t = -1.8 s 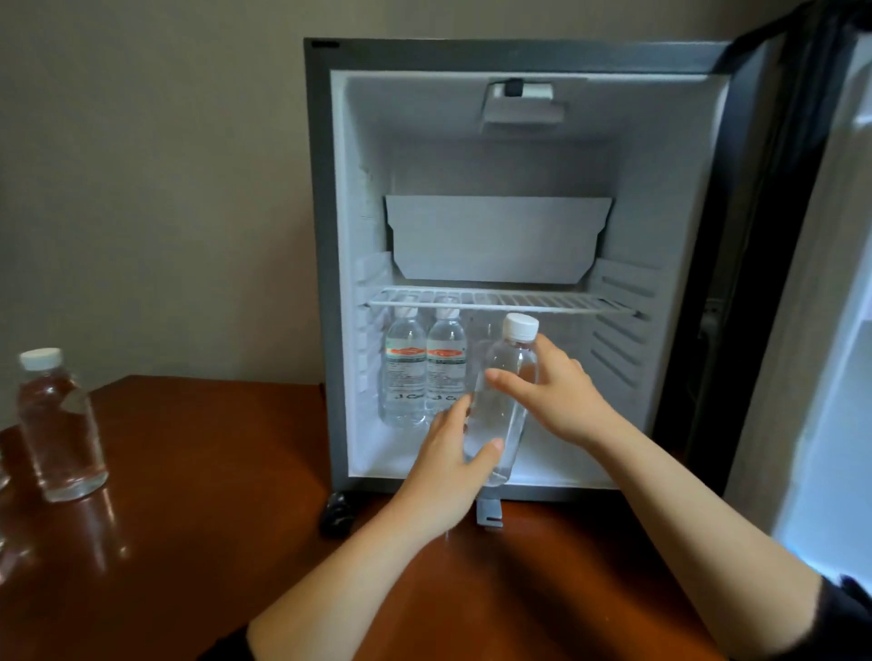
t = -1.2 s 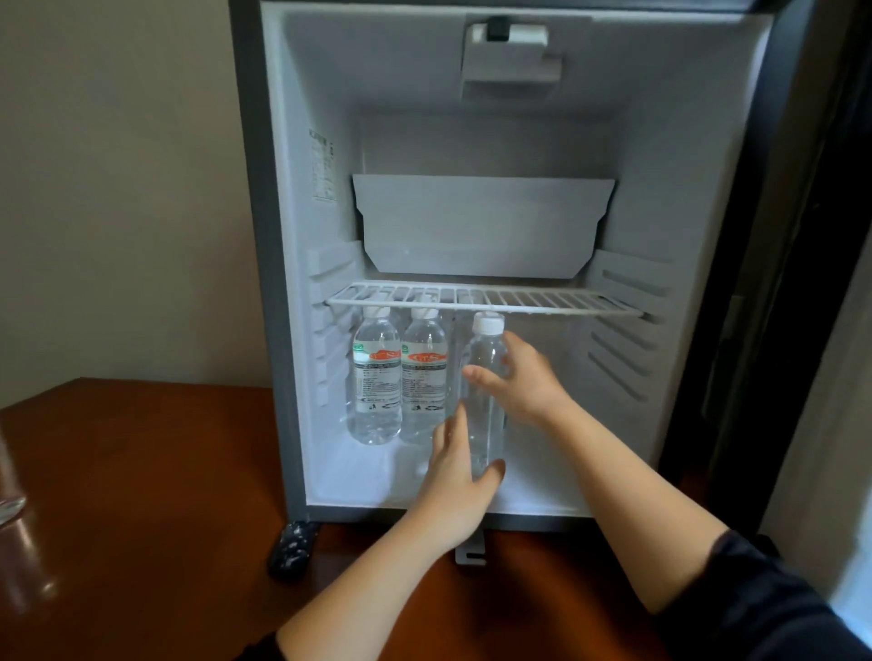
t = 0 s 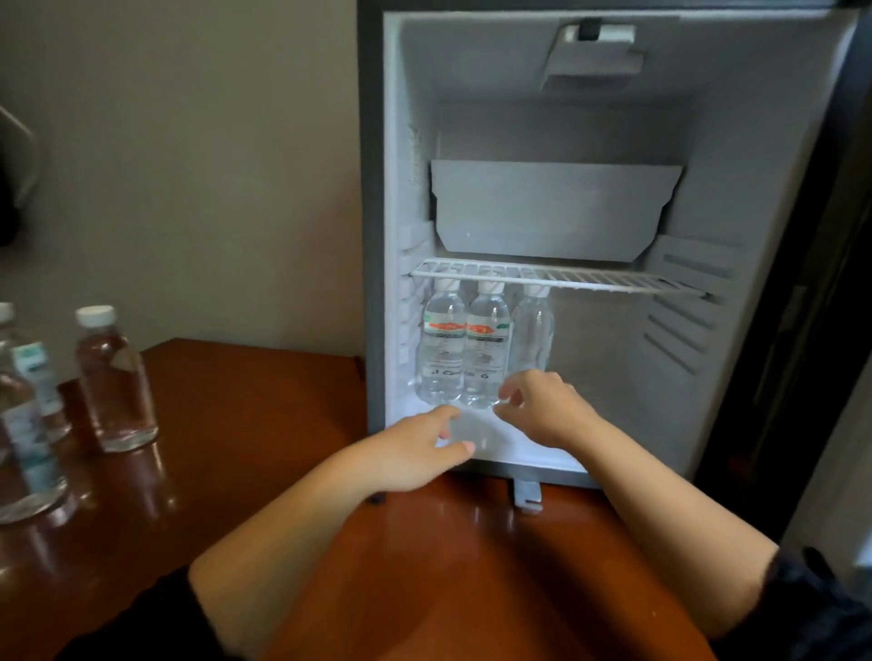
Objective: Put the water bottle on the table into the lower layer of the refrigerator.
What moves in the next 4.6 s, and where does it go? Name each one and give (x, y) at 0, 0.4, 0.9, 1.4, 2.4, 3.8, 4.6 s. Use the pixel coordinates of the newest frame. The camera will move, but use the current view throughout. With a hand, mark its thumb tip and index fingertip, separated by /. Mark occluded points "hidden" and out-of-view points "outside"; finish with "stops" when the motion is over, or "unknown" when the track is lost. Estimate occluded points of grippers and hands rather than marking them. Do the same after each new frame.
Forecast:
water bottle with pale blue label: (19, 443) (19, 443) (19, 443) (10, 429) (97, 502) (533, 393) (570, 360)
left hand: (475, 439)/(464, 406) (276, 478)/(277, 433) outside outside (93, 534)/(82, 493) (554, 417)/(531, 369) (548, 375)/(546, 313)
right hand: (495, 403)/(500, 394) (331, 456)/(331, 450) (68, 478)/(87, 464) outside outside/(44, 408) (515, 364)/(534, 328) (557, 327)/(583, 311)

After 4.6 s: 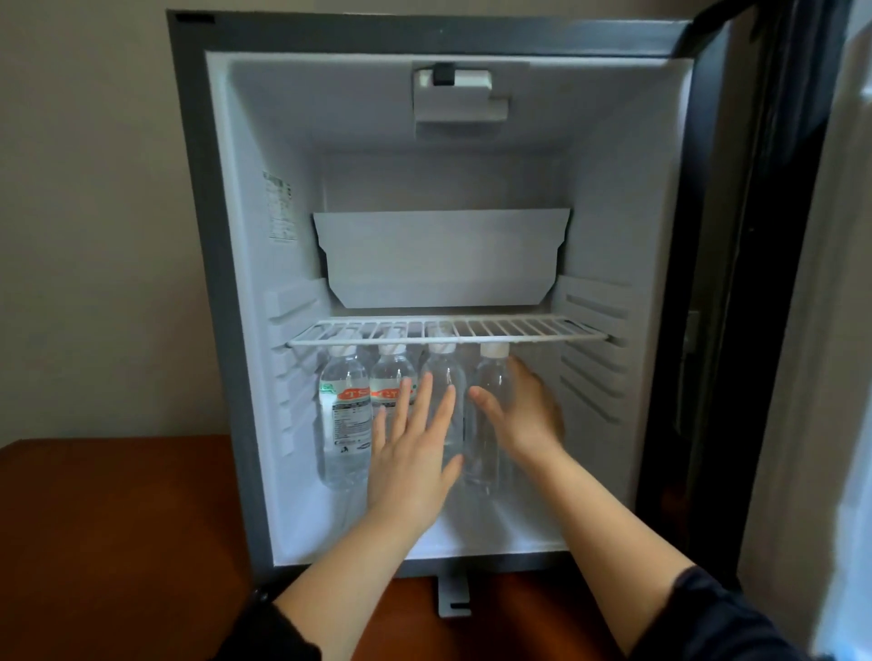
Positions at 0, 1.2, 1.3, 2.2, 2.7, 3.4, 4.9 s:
water bottle with pale blue label: (489, 416) (489, 394) (483, 390) stops
left hand: (462, 440)/(451, 371) (442, 455)/(438, 387) (429, 472)/(424, 416) outside outside outside outside
right hand: (468, 383)/(495, 361) (482, 385)/(486, 395) (468, 396)/(471, 413) outside outside outside outside/(81, 636)

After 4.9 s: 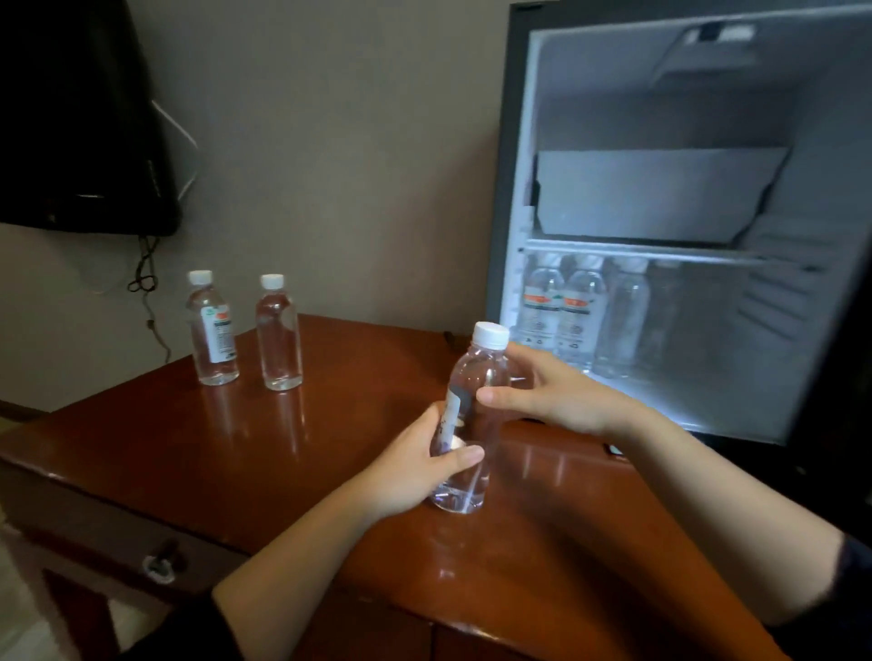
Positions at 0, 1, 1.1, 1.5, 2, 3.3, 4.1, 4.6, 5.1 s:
water bottle with white and blue label: (471, 418) (685, 348) (684, 345) (673, 335) (669, 325) stops
clear water bottle with white cap: (278, 334) (278, 334) (278, 334) (278, 334) (278, 334) (278, 334) (278, 334) (281, 336) (295, 368)
left hand: (479, 446)/(474, 417) (694, 386)/(659, 337) (692, 383)/(659, 333) (688, 374)/(657, 326) (681, 370)/(652, 328) (451, 388)/(447, 388) (284, 347)/(259, 324) (301, 345)/(277, 337) (321, 380)/(296, 370)
right hand: (477, 394)/(463, 366) (672, 321)/(690, 307) (670, 318)/(687, 302) (658, 306)/(681, 290) (655, 295)/(681, 278) (472, 366)/(484, 370) (268, 300)/(280, 269) (259, 291)/(264, 281) (269, 318)/(274, 297)

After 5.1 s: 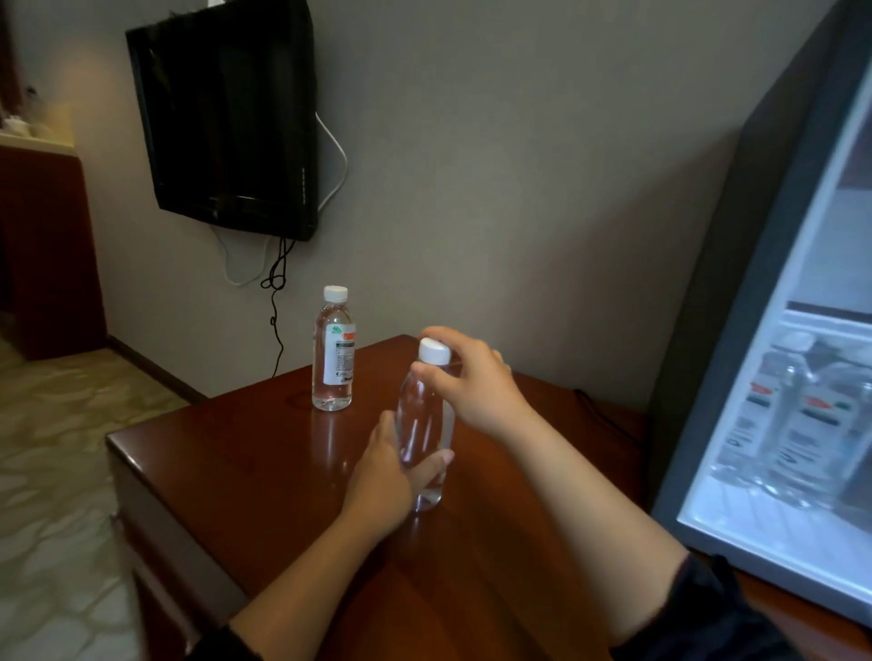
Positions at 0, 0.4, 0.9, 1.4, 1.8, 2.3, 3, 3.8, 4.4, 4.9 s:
clear water bottle with white cap: (425, 425) (511, 523) (838, 608) outside outside outside outside outside stops
left hand: (458, 452)/(423, 426) (554, 564)/(508, 507) outside/(796, 576) outside outside outside outside outside (776, 524)/(750, 501) (482, 449)/(471, 424)
right hand: (411, 363)/(417, 335) (495, 446)/(507, 397) (838, 566)/(802, 504) outside outside outside outside outside (837, 535)/(814, 521) (537, 455)/(534, 452)

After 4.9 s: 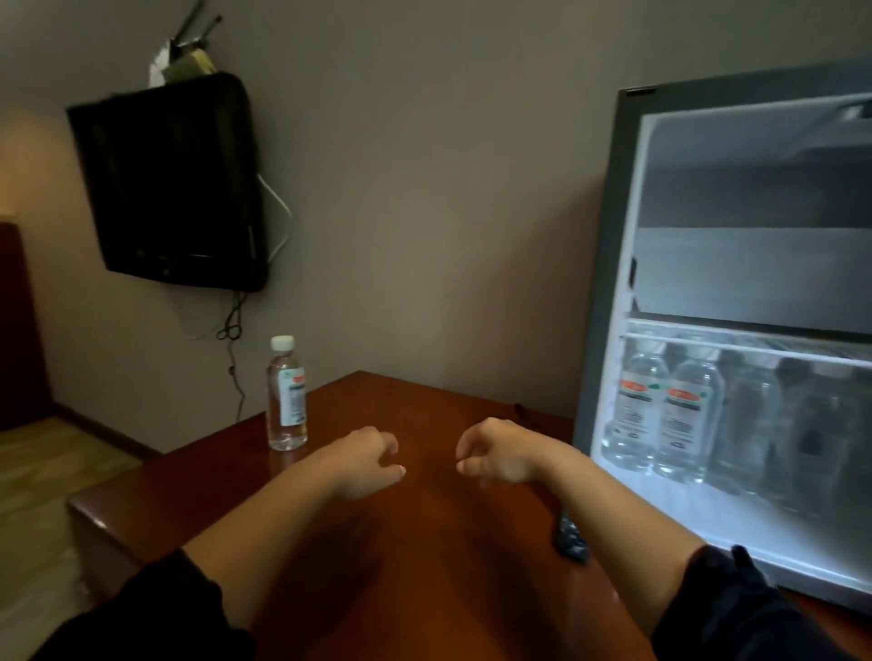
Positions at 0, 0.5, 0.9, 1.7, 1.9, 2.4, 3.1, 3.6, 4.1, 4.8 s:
water bottle with red and white label: (285, 395) (285, 395) (283, 393) (306, 433) (330, 464) (487, 519) (839, 500) outside outside outside
left hand: (409, 464)/(403, 445) (289, 433)/(278, 416) (284, 410)/(259, 386) (331, 454)/(314, 432) (358, 490)/(342, 461) (511, 557)/(485, 509) (861, 533)/(801, 470) outside/(866, 466) outside/(864, 457) outside/(859, 501)
right hand: (455, 463)/(456, 461) (292, 387)/(306, 356) (272, 347)/(274, 332) (293, 379)/(297, 365) (316, 404)/(325, 383) (491, 460)/(509, 397) (793, 468)/(823, 423) outside outside outside

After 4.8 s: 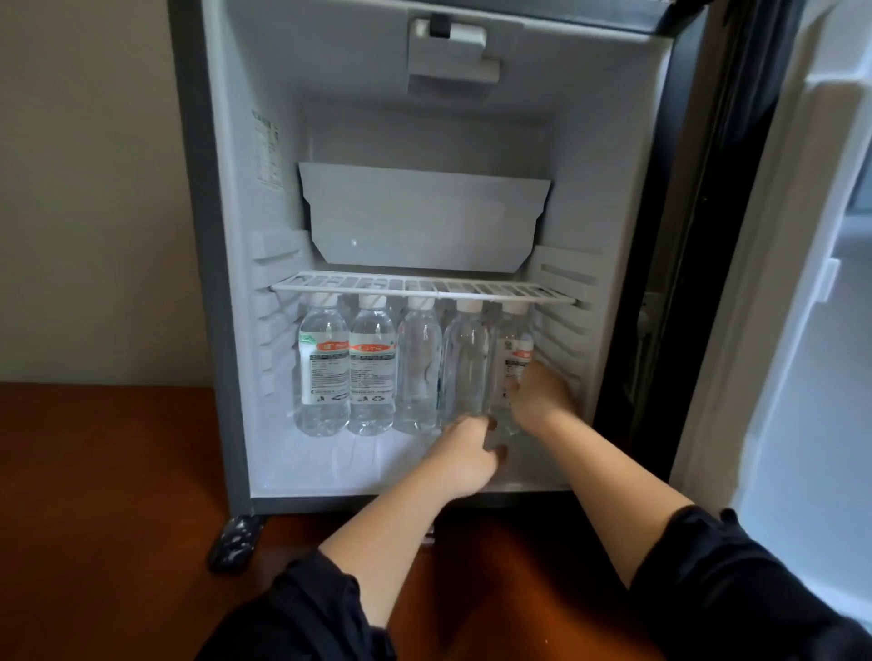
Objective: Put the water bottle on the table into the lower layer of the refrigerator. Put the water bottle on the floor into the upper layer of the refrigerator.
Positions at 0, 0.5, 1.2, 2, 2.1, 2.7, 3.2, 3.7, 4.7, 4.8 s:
left hand: (503, 443)/(493, 415) (331, 532)/(319, 531) unknown
right hand: (511, 377)/(520, 379) (391, 482)/(400, 492) outside unknown

